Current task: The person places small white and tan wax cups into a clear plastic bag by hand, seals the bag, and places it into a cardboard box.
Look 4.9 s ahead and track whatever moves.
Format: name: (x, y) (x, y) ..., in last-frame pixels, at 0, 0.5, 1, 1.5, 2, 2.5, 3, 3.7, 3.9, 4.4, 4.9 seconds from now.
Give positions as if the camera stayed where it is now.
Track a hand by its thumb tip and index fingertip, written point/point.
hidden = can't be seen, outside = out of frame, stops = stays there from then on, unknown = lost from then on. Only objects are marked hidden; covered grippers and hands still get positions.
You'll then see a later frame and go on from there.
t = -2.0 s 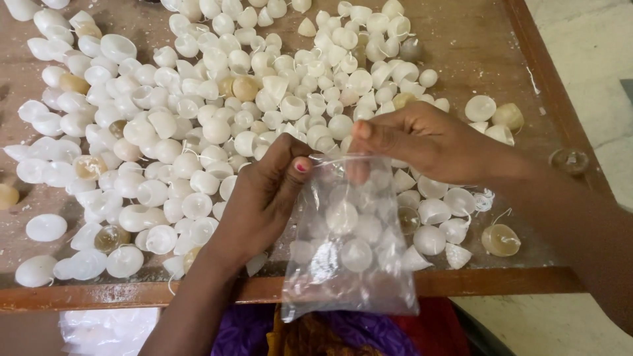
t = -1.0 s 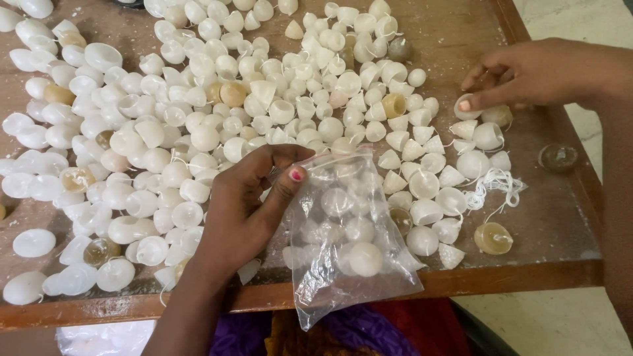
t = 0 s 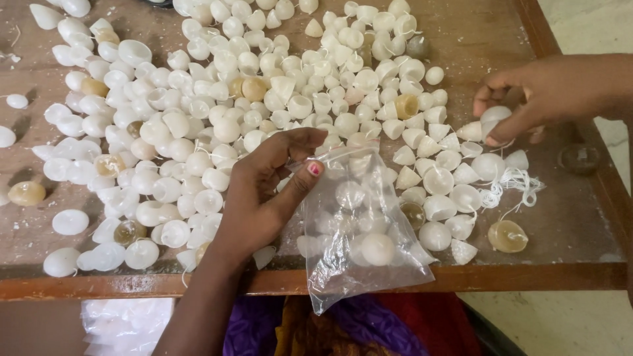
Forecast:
clear zip bag with wax cups: (360, 225) (365, 226) (346, 229) (346, 230) (343, 218) (311, 174) (268, 183) (316, 157) (317, 154) (319, 158) (297, 168)
white wax cup: (497, 123) (350, 110) (346, 221) (350, 230) (353, 232) hidden hidden hidden hidden hidden hidden
tan wax cup: hidden hidden hidden (316, 228) (304, 254) (278, 223) (310, 208) (347, 191) (351, 185) (352, 187) (329, 203)
white wax cup: (500, 140) (461, 169) (404, 212) (314, 279) (317, 272) hidden hidden hidden hidden hidden hidden
left hand: (318, 167)/(319, 147) (323, 166)/(313, 168) (309, 158)/(307, 157) (312, 159)/(307, 158) (302, 158)/(292, 143) (274, 139)/(237, 97) (260, 136)/(201, 98) (245, 111)/(232, 105) (228, 110)/(229, 107) (300, 170)/(272, 127) (263, 169)/(254, 147)
right hand: (489, 149)/(485, 121) (351, 117)/(338, 94) (316, 144)/(353, 165) (326, 140)/(313, 136) (385, 183)/(385, 173) (347, 90)/(352, 65) (322, 206)/(307, 169) (335, 96)/(330, 105) (342, 97)/(338, 100) (344, 100)/(340, 101) (330, 164)/(310, 140)

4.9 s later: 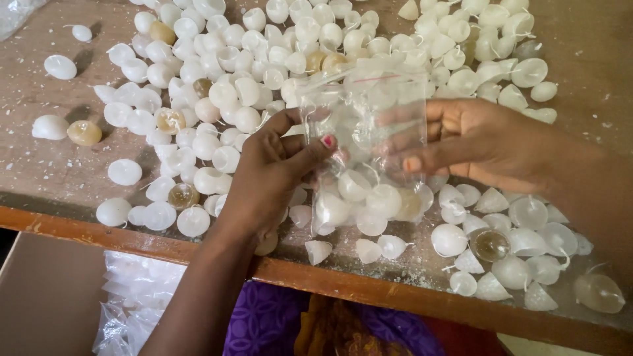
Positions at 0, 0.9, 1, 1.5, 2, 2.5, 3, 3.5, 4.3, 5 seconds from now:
clear zip bag with wax cups: (368, 153) (386, 195) (378, 191) (375, 194) (379, 196) (375, 198) stops
tan wax cup: (408, 204) (440, 230) (434, 225) (436, 227) (437, 227) (434, 224) stops
left hand: (333, 148)/(322, 120) (356, 188)/(365, 137) (344, 168)/(351, 159) (335, 165)/(327, 131) (339, 118)/(334, 99) (390, 119)/(380, 113) (387, 121)/(380, 121) (396, 121)/(387, 118) (378, 123)/(366, 128) (366, 128)/(352, 131)
right hand: (412, 158)/(384, 123) (412, 176)/(387, 154) (410, 155)/(388, 136) (412, 119)/(396, 111) (413, 119)/(407, 115) (420, 114)/(418, 107) (416, 120)/(410, 118) (413, 124)/(409, 124) (421, 117)/(415, 119) (425, 114)/(422, 118)

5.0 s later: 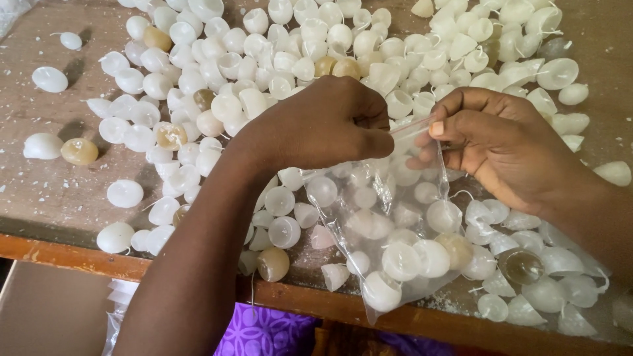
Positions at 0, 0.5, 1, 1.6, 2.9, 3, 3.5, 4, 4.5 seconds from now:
clear zip bag with wax cups: (384, 220) (386, 215) (392, 212) (394, 210) (394, 230) (398, 228) (401, 238) stops
tan wax cup: (454, 251) (453, 250) (454, 250) (453, 250) (459, 277) (463, 277) (471, 285) (469, 284) (465, 282)
left hand: (377, 146)/(361, 148) (369, 145)/(334, 154) (372, 138)/(357, 152) (357, 149)/(342, 156) (311, 184)/(307, 197) (314, 184)/(312, 193) (310, 192)/(311, 193) (320, 187)/(319, 188) (325, 182)/(321, 184)
right hand: (442, 126)/(438, 130) (449, 120)/(441, 127) (451, 119)/(446, 125) (452, 118)/(448, 125) (454, 134)/(453, 141) (456, 133)/(456, 140) (458, 143)/(457, 151) (459, 140)/(455, 146) (451, 149)/(441, 144)

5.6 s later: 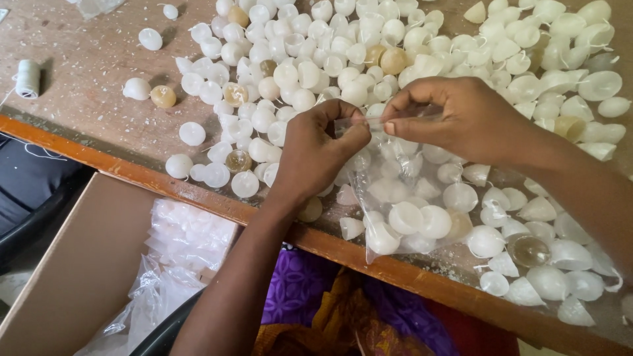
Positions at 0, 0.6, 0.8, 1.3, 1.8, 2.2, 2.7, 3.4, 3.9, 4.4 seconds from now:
clear zip bag with wax cups: (405, 190) (399, 194) (398, 192) (396, 193) (393, 192) (390, 194) (384, 191) (386, 187) (396, 137) (387, 174)
tan wax cup: (457, 225) (449, 232) (446, 229) (444, 230) (442, 228) (441, 228) (436, 227) (435, 222) (437, 183) (432, 245)
left hand: (365, 129)/(361, 127) (370, 134)/(365, 129) (367, 132)/(364, 127) (366, 132)/(361, 130) (383, 139)/(371, 130) (378, 134)/(371, 124) (381, 129)/(375, 127) (375, 125)/(372, 117) (381, 223)/(382, 167) (345, 210)/(365, 201)
right hand: (390, 129)/(389, 124) (394, 133)/(393, 129) (402, 129)/(401, 124) (402, 130)/(399, 124) (400, 131)/(397, 126) (410, 128)/(407, 121) (410, 123)/(407, 118) (410, 117)/(405, 121) (440, 67)/(410, 94) (398, 217)/(386, 203)

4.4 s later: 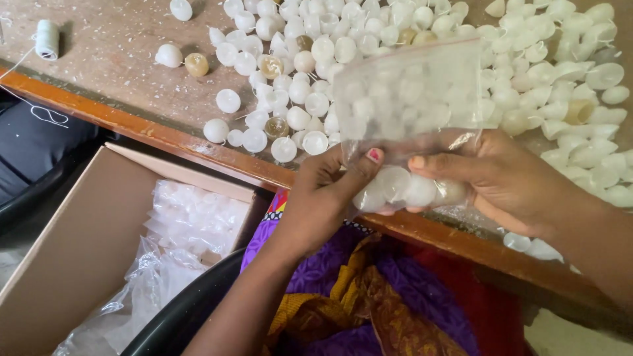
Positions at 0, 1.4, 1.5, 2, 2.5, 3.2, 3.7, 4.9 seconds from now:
clear zip bag with wax cups: (410, 129) (337, 276) (334, 285) (338, 297) (304, 281) (212, 229) (52, 245) (230, 261)
tan wax cup: (450, 190) (378, 296) (373, 302) (378, 294) (337, 273) (234, 218) (55, 228) hidden
left hand: (374, 159)/(387, 157) (327, 297)/(334, 258) (320, 294)/(327, 255) (317, 298)/(336, 270) (272, 274)/(295, 269) (225, 245)/(218, 214) (77, 229)/(74, 241) (230, 258)/(222, 266)
right hand: (420, 166)/(405, 159) (383, 279)/(363, 276) (376, 303)/(358, 274) (385, 280)/(373, 269) (347, 290)/(339, 257) (235, 213)/(235, 218) (229, 251)/(226, 243) (229, 245)/(230, 235)

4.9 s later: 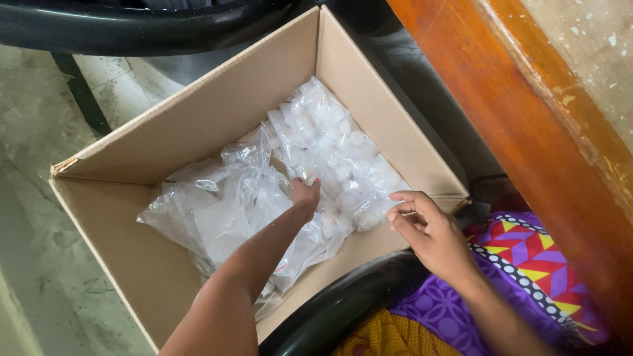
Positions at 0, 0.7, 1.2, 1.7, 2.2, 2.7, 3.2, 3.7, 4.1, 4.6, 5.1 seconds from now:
clear zip bag with wax cups: (321, 188) (336, 204) (336, 204) (336, 204) (336, 204) (336, 204) hidden hidden hidden hidden hidden
empty clear zip bag: hidden hidden hidden hidden hidden (286, 158) outside hidden hidden outside outside
left hand: (319, 180)/(303, 180) (322, 185)/(312, 169) (252, 227)/(259, 211) (279, 182)/(281, 174) (277, 157)/(272, 147) (342, 169)/(327, 151) unknown
right hand: (392, 217)/(392, 200) (407, 216)/(405, 190) (394, 248)/(393, 204) (377, 245)/(374, 221) (406, 236)/(409, 192) (591, 304)/(599, 240) outside unknown

